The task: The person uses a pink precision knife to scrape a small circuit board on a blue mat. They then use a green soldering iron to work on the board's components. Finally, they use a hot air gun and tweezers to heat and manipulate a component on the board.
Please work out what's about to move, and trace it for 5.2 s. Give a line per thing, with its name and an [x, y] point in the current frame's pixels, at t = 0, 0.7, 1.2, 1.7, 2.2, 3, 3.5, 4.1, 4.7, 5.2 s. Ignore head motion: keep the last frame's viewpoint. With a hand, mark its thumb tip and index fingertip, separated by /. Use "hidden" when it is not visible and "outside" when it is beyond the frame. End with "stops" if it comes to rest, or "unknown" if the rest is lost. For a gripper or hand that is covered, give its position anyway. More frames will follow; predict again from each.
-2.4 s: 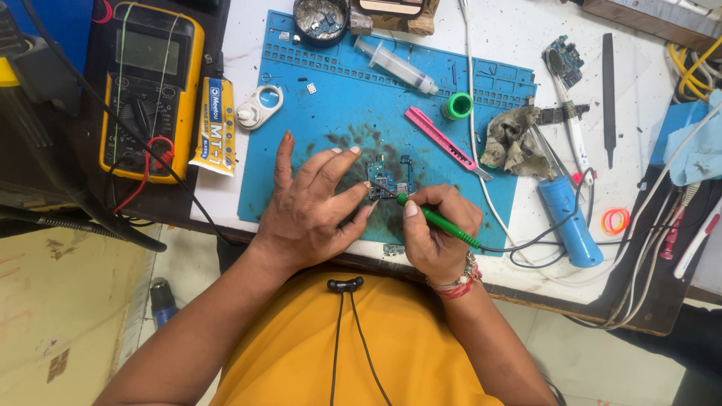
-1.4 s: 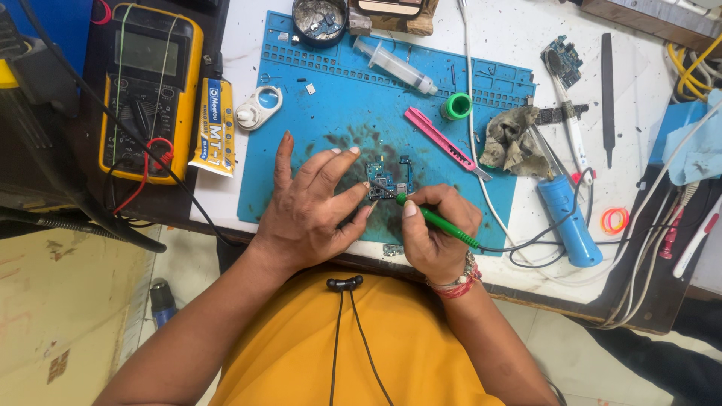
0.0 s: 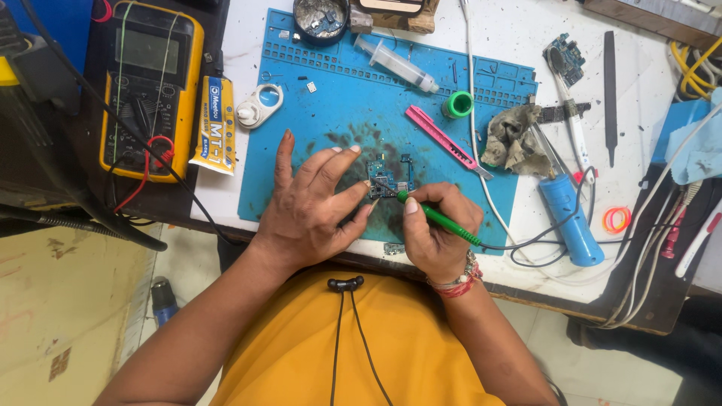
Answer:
green soldering iron: [434, 215] [435, 216] [435, 216] [444, 207] [446, 198] [455, 203] [456, 206] [461, 210] [466, 199] [459, 197]
small blue circuit board: [387, 184] [387, 185] [387, 184] [387, 184] [385, 175] [391, 190] [391, 190] [391, 186] [391, 179] [373, 162]
left hand: [369, 209]/[363, 189] [369, 209]/[363, 189] [369, 210]/[363, 189] [369, 210]/[364, 190] [362, 205]/[353, 170] [367, 217]/[358, 189] [368, 214]/[359, 191] [368, 214]/[364, 194] [368, 208]/[377, 178] [354, 192]/[356, 164]
right hand: [412, 197]/[417, 198] [414, 198]/[417, 198] [414, 196]/[417, 197] [425, 186]/[429, 176] [429, 181]/[430, 166] [429, 184]/[436, 172] [432, 184]/[431, 175] [432, 199]/[437, 188] [442, 186]/[450, 177] [435, 186]/[438, 175]

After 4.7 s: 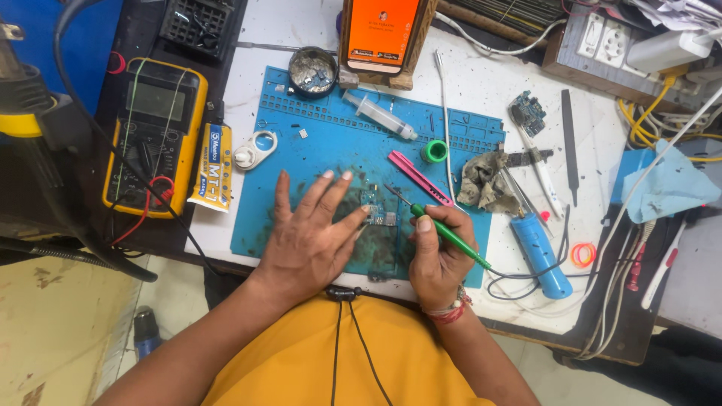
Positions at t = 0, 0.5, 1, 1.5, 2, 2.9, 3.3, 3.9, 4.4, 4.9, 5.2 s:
green soldering iron: [446, 232] [439, 230] [424, 217] [420, 216] [420, 217] [412, 218] stops
small blue circuit board: [378, 212] [362, 196] stops
left hand: [356, 238]/[365, 211] [344, 224]/[346, 198] [346, 228]/[335, 204] [347, 227]/[337, 207] [348, 226]/[338, 207] [348, 225]/[339, 204] stops
right hand: [424, 220]/[431, 211] [417, 220]/[420, 210] [401, 204]/[405, 197] [397, 206]/[401, 201] [396, 204]/[400, 201] [388, 205]/[390, 204] stops

